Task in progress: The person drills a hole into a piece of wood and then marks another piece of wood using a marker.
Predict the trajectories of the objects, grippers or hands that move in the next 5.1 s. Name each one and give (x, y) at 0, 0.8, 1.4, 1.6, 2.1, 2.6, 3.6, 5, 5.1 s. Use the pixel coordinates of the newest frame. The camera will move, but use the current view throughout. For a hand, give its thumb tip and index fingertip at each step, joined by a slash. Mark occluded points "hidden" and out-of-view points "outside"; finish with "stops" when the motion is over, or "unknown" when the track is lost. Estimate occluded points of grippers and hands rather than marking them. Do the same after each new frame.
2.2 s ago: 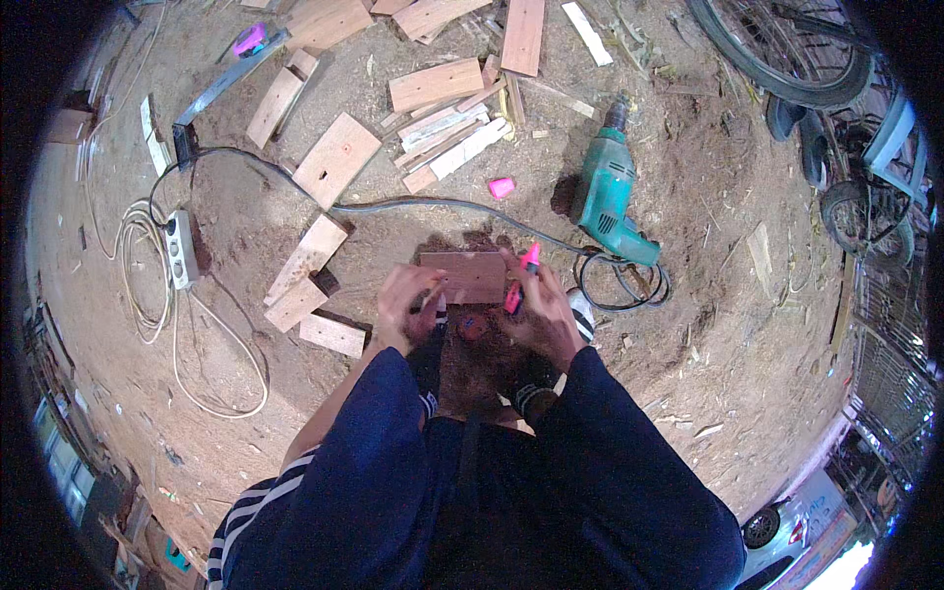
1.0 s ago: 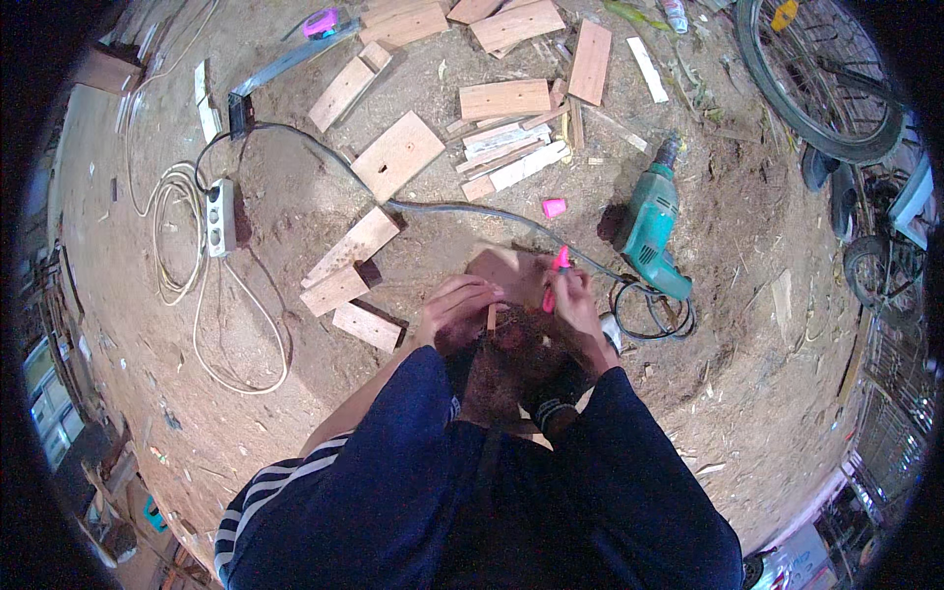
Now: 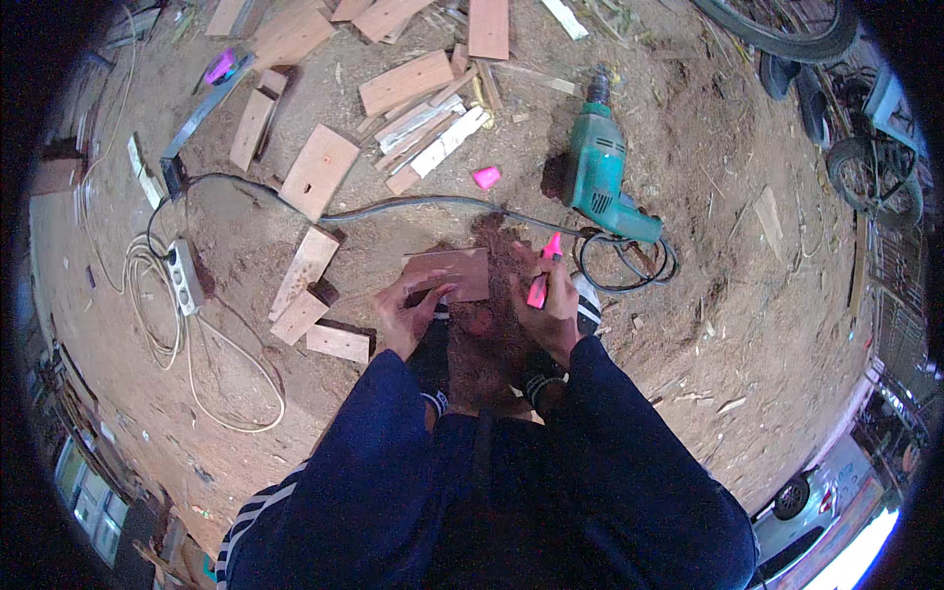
small thin wooden strip: (435, 282) (459, 303) (452, 302) (448, 308) (458, 310) (450, 299) stops
left hand: (440, 291)/(439, 275) (458, 297)/(457, 282) (460, 297)/(451, 288) (457, 297)/(451, 288) (454, 300)/(463, 287) (457, 294)/(457, 285) stops
right hand: (514, 281)/(529, 263) (520, 307)/(523, 267) (520, 308)/(526, 261) (515, 309)/(523, 261) (525, 292)/(529, 260) (523, 303)/(529, 260) (520, 306)/(527, 259) (526, 305)/(531, 262) (528, 303)/(533, 261)

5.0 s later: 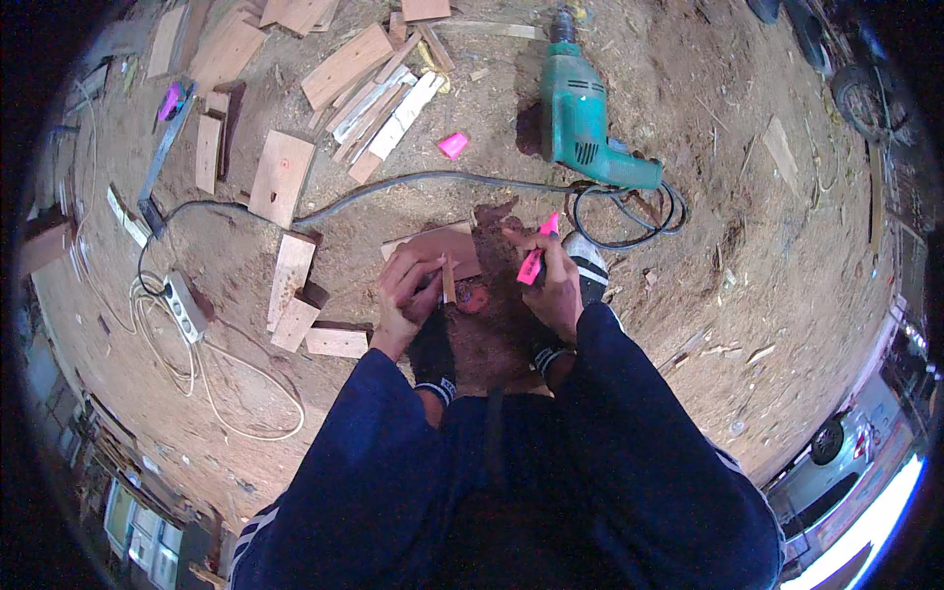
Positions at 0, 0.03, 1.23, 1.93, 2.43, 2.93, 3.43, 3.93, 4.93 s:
pink highlighter marker: (538, 251) (540, 249) (469, 229) (464, 223) (463, 225) (452, 228) (451, 233) (452, 230) (459, 214)
right hand: (522, 275)/(520, 229) (524, 272)/(521, 228) (460, 242)/(471, 236) (452, 240)/(468, 230) (454, 240)/(461, 229) (447, 242)/(449, 231) (455, 243)/(450, 230) (452, 247)/(450, 233) (452, 236)/(463, 221)

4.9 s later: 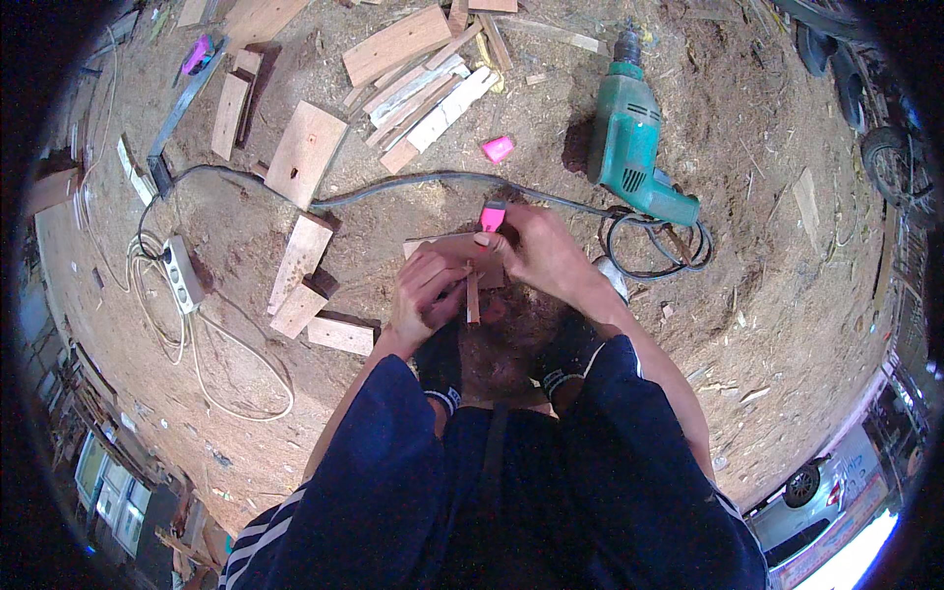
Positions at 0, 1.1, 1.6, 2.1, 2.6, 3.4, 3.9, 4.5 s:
pink highlighter marker: (491, 220) (548, 258) (507, 275) (504, 273) (514, 281) (497, 280) (496, 275) (506, 300)
right hand: (481, 242)/(494, 228) (545, 271)/(541, 247) (506, 288)/(501, 256) (504, 285)/(496, 253) (511, 291)/(506, 263) (497, 295)/(493, 263) (495, 292)/(492, 257) (509, 319)/(499, 295)

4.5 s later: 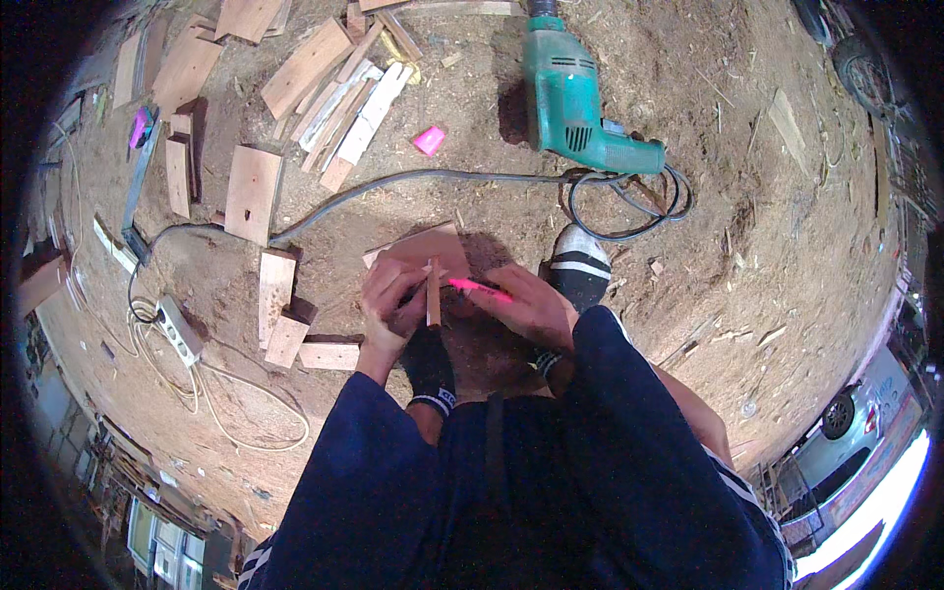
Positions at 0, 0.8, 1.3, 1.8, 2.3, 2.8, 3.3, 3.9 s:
pink highlighter marker: (479, 291) (458, 282) stops
small thin wooden strip: (434, 294) (424, 293) (424, 293) (418, 290) (411, 287) (411, 286) hidden hidden
right hand: (487, 308)/(470, 287) (477, 304)/(443, 285) (478, 304)/(445, 282) (476, 303)/(445, 279) (471, 299)/(443, 275) stops

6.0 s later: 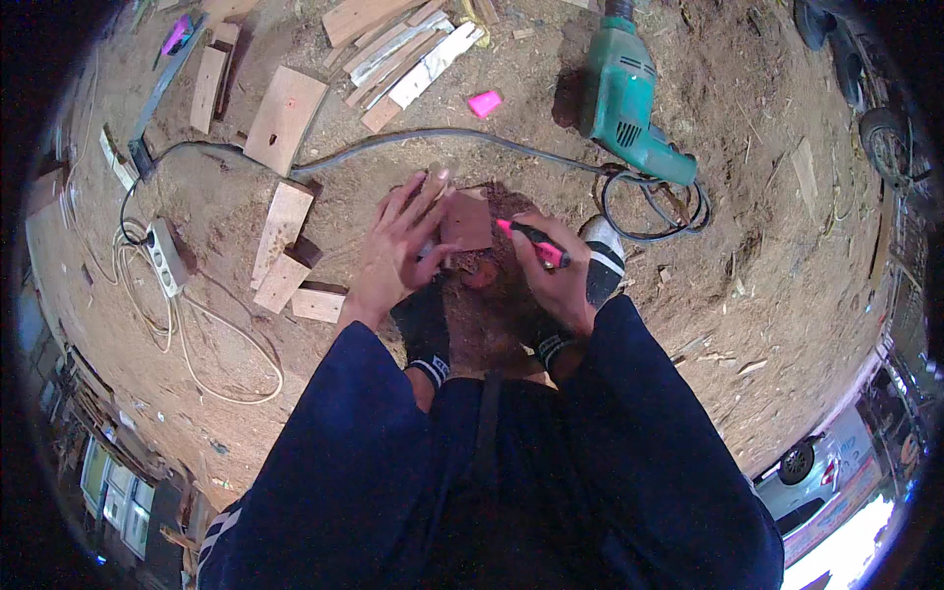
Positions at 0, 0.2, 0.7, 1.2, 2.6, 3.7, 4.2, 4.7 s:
pink highlighter marker: (534, 242) (506, 243) (491, 244) (492, 242) (486, 239) (492, 248) (490, 245) (571, 210)
right hand: (521, 232)/(525, 215) (491, 247)/(493, 217) (477, 251)/(478, 221) (477, 248)/(479, 220) (472, 244)/(474, 213) (478, 255)/(477, 226) (475, 251)/(475, 221) (545, 214)/(546, 193)

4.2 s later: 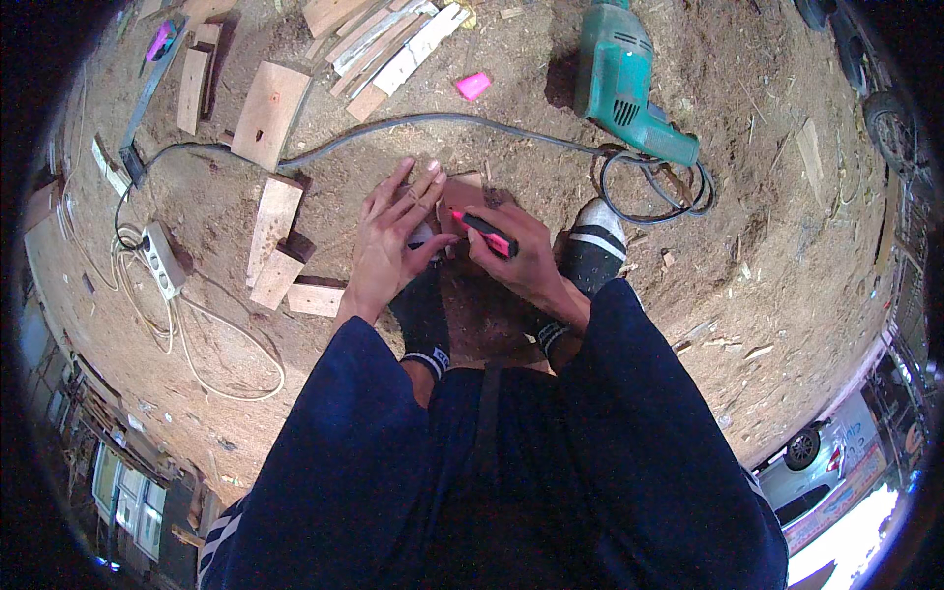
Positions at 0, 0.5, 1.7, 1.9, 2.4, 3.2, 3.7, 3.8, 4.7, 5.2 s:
pink highlighter marker: (485, 232) (568, 194) (618, 177) (626, 176) (628, 182) (620, 179) (559, 175) (547, 174) (525, 171) (516, 191)
flat rectangular wooden board: (438, 206) (438, 206) (443, 209) (443, 207) (447, 189) (445, 173) (444, 160) (447, 160) (456, 187) (454, 194)
small thin wooden strip: (417, 198) (421, 174) (562, 154) (570, 153) (576, 155) (569, 155) (505, 187) (492, 188) (478, 197) (483, 218)
left hand: (449, 239)/(446, 175) (450, 244)/(443, 177) (414, 214)/(402, 186) (417, 207)/(402, 182) (402, 216)/(414, 190) (408, 189)/(407, 169) (421, 198)/(410, 164) (422, 191)/(411, 139) (449, 220)/(443, 162) (470, 233)/(470, 202)
right hand: (470, 239)/(469, 208) (541, 198)/(541, 176) (558, 184)/(584, 177) (569, 181)/(596, 176) (573, 182)/(603, 177) (566, 186)/(593, 177) (510, 201)/(533, 183) (499, 206)/(518, 186) (487, 204)/(487, 179) (483, 238)/(480, 204)

